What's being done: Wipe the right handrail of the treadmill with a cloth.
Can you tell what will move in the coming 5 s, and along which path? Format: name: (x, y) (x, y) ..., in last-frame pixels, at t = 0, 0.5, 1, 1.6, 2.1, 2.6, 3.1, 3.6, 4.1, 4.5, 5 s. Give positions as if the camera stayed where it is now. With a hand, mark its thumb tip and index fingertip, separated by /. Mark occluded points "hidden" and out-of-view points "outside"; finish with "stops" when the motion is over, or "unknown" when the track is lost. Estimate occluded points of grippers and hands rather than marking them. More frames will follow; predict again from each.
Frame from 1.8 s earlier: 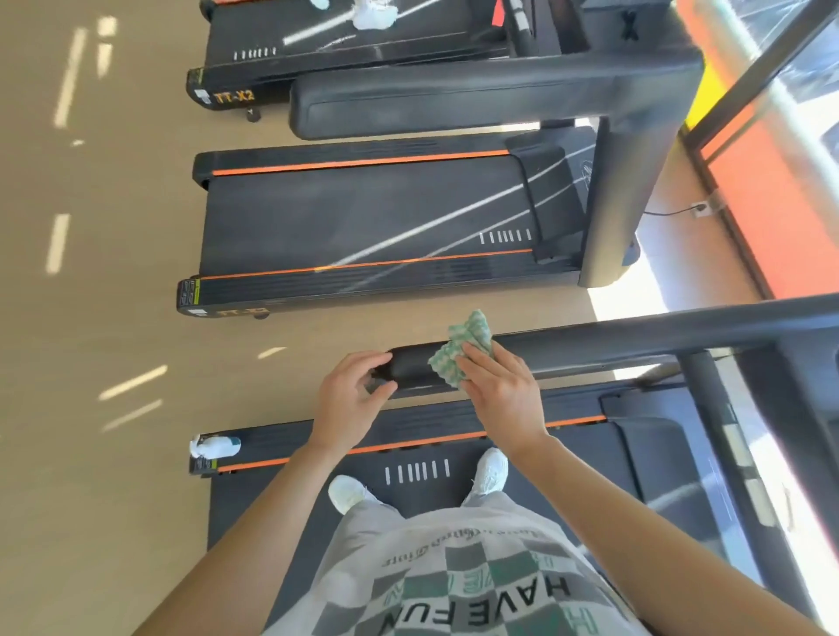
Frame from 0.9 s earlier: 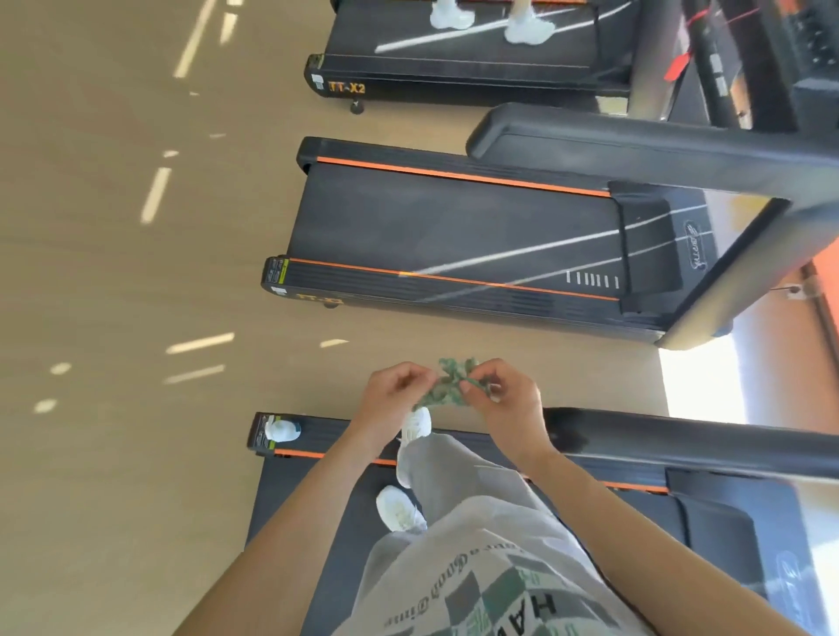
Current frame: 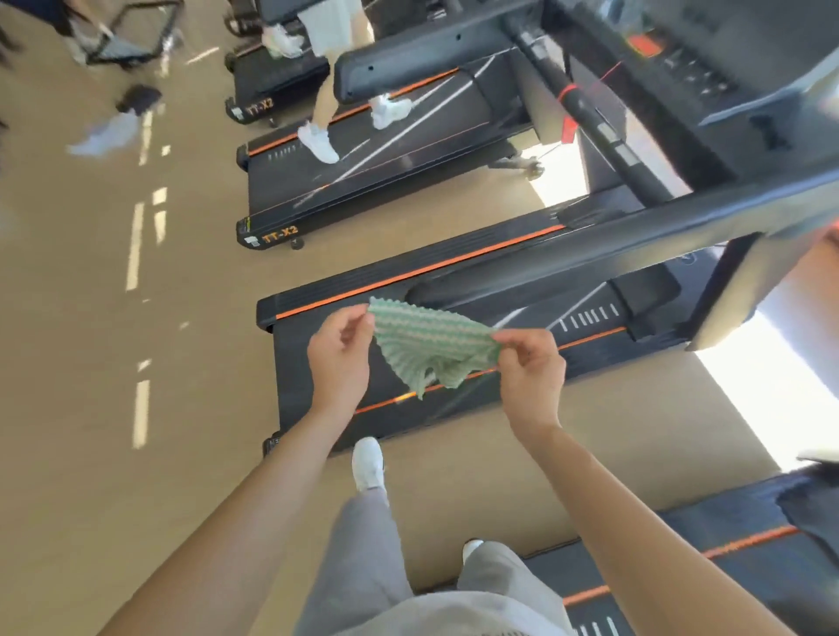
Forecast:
green striped cloth: (430, 345) (444, 285) (455, 287) (547, 256) (575, 243) (493, 269) (429, 296) (471, 280) (583, 240) (670, 209) (762, 162)
left hand: (368, 318)/(372, 313) (429, 246)/(435, 245) (443, 287)/(471, 269) (553, 249)/(584, 233) (570, 240)/(604, 235) (494, 263)/(510, 277) (430, 284)/(446, 303) (476, 269)/(499, 288) (585, 229)/(615, 248) (668, 200)/(708, 215) (747, 153)/(796, 158)
right hand: (512, 354)/(494, 338) (477, 290)/(511, 270) (447, 293)/(482, 285) (550, 255)/(583, 260) (553, 243)/(586, 257) (459, 263)/(485, 280) (403, 289)/(419, 317) (456, 274)/(468, 299) (568, 232)/(590, 258) (650, 203)/(684, 224) (733, 169)/(783, 177)

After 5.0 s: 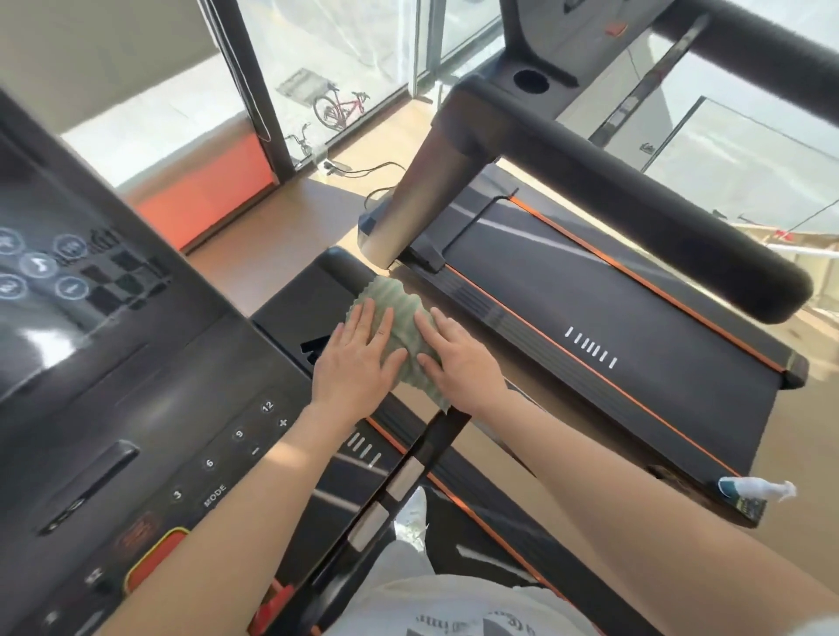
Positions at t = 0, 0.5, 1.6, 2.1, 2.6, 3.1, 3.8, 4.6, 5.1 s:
green striped cloth: (401, 330) (331, 293) (342, 321) (358, 292) (419, 340) (473, 386) (581, 469) (670, 544) (771, 631)
left hand: (401, 345)/(385, 304) (331, 310)/(301, 278) (352, 360)/(335, 318) (354, 290)/(343, 250) (418, 344)/(430, 307) (453, 399)/(485, 354) (550, 494)/(576, 439) (648, 558)/(659, 507) outside/(774, 600)
right hand: (417, 353)/(420, 310) (341, 314)/(338, 276) (363, 366)/(357, 327) (363, 301)/(367, 258) (421, 364)/(434, 313) (480, 423)/(506, 383) (584, 498)/(617, 472) (670, 587)/(711, 541) outside/(799, 624)

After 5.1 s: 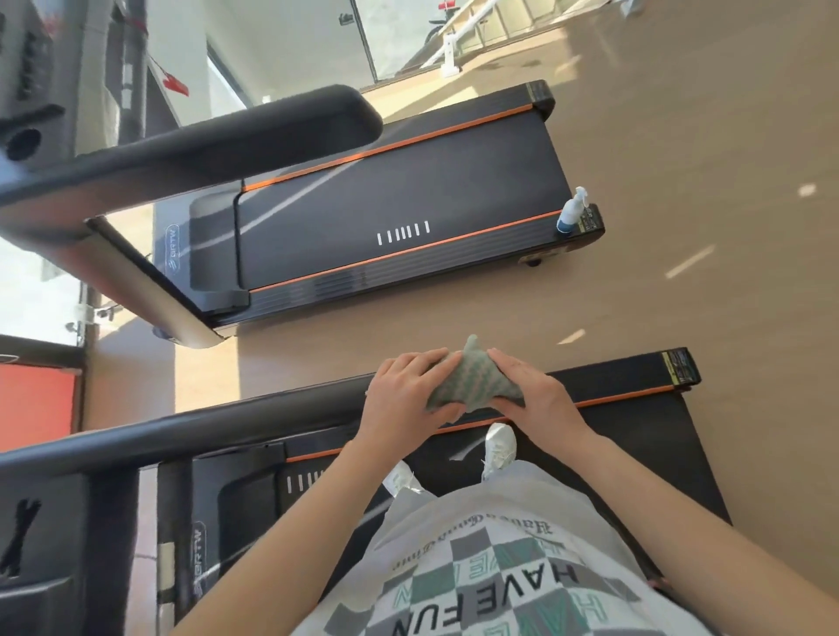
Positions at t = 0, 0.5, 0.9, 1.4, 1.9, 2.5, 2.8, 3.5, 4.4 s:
green striped cloth: (472, 378) (495, 379) (472, 374) (443, 365) (411, 327) (425, 357) (383, 360) (267, 386) (132, 425)
left hand: (458, 407)/(454, 358) (492, 363)/(493, 350) (469, 352)/(476, 357) (415, 356)/(424, 364) (397, 345)/(394, 354) (415, 358)/(435, 352) (373, 364)/(392, 361) (251, 388)/(277, 379) (112, 414)/(151, 408)
right hand: (493, 404)/(492, 349) (543, 389)/(520, 347) (478, 358)/(476, 346) (429, 349)/(427, 360) (440, 335)/(436, 340) (434, 351)/(429, 358) (394, 359)/(386, 363) (283, 385)/(271, 385) (159, 415)/(154, 415)

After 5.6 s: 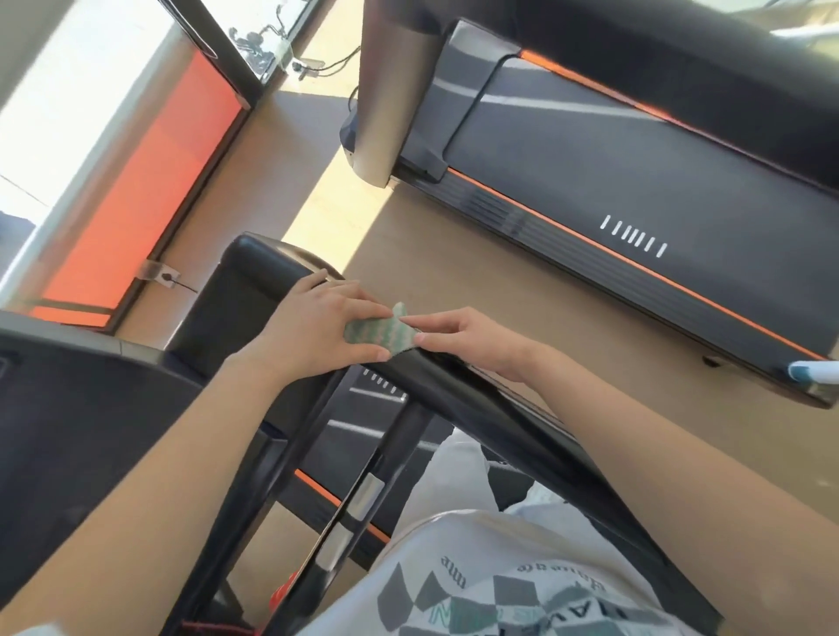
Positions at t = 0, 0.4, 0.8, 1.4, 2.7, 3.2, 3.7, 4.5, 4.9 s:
green striped cloth: (383, 334) (483, 400) (586, 473) (750, 584) outside (725, 627) (717, 610) outside (725, 615)
left hand: (389, 352)/(392, 311) (487, 425)/(486, 377) (568, 495)/(575, 439) (727, 602)/(741, 547) outside/(736, 627) (710, 608)/(699, 596) (705, 605)/(706, 602) outside/(746, 629) (706, 604)/(704, 596)
right hand: (414, 340)/(398, 323) (515, 415)/(496, 384) (616, 500)/(602, 451) (768, 619)/(781, 565) outside (762, 635)/(767, 634) (741, 631)/(734, 598) outside/(763, 628) outside/(740, 608)

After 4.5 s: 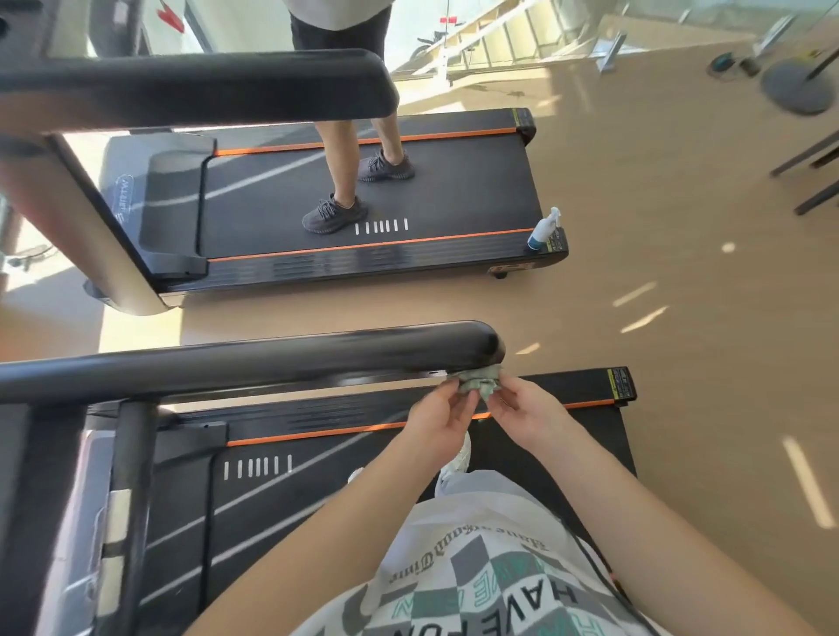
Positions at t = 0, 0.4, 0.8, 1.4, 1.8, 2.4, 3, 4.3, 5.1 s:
green striped cloth: (478, 382) (430, 377) (319, 390) (202, 405) (242, 402) (235, 404) (441, 385) (460, 385) (277, 400)
left hand: (461, 380)/(468, 381) (408, 377)/(418, 378) (294, 392)/(306, 388) (192, 411)/(185, 410) (237, 407)/(223, 406) (241, 413)/(214, 407) (431, 388)/(420, 382) (446, 378)/(444, 367) (270, 405)/(262, 388)
right hand: (495, 373)/(486, 375) (445, 372)/(444, 368) (325, 387)/(324, 388) (212, 403)/(223, 402) (284, 415)/(278, 404) (385, 356)/(381, 326) (473, 353)/(452, 322) (474, 351)/(458, 321) (329, 381)/(295, 345)

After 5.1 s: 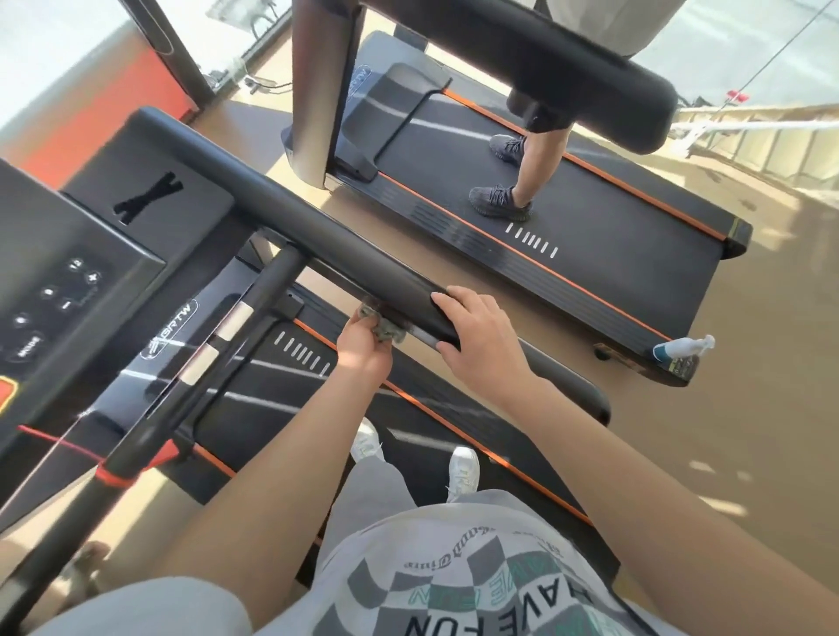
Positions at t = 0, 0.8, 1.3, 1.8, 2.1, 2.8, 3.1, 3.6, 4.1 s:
green striped cloth: (381, 324) (304, 280) (253, 265) (281, 270) (271, 283) (157, 422) (136, 438) (154, 428) (211, 362)
left hand: (375, 323)/(378, 306) (294, 287)/(283, 264) (204, 266)/(231, 246) (273, 265)/(275, 248) (264, 294)/(259, 273) (155, 440)/(144, 414) (123, 459)/(119, 450) (138, 435)/(137, 419) (193, 367)/(197, 358)
right hand: (443, 343)/(439, 295) (316, 300)/(296, 261) (300, 282)/(276, 258) (293, 286)/(282, 269) (290, 294)/(281, 287) (181, 434)/(176, 423) (150, 454)/(169, 444) (163, 434)/(158, 428) (217, 368)/(215, 358)

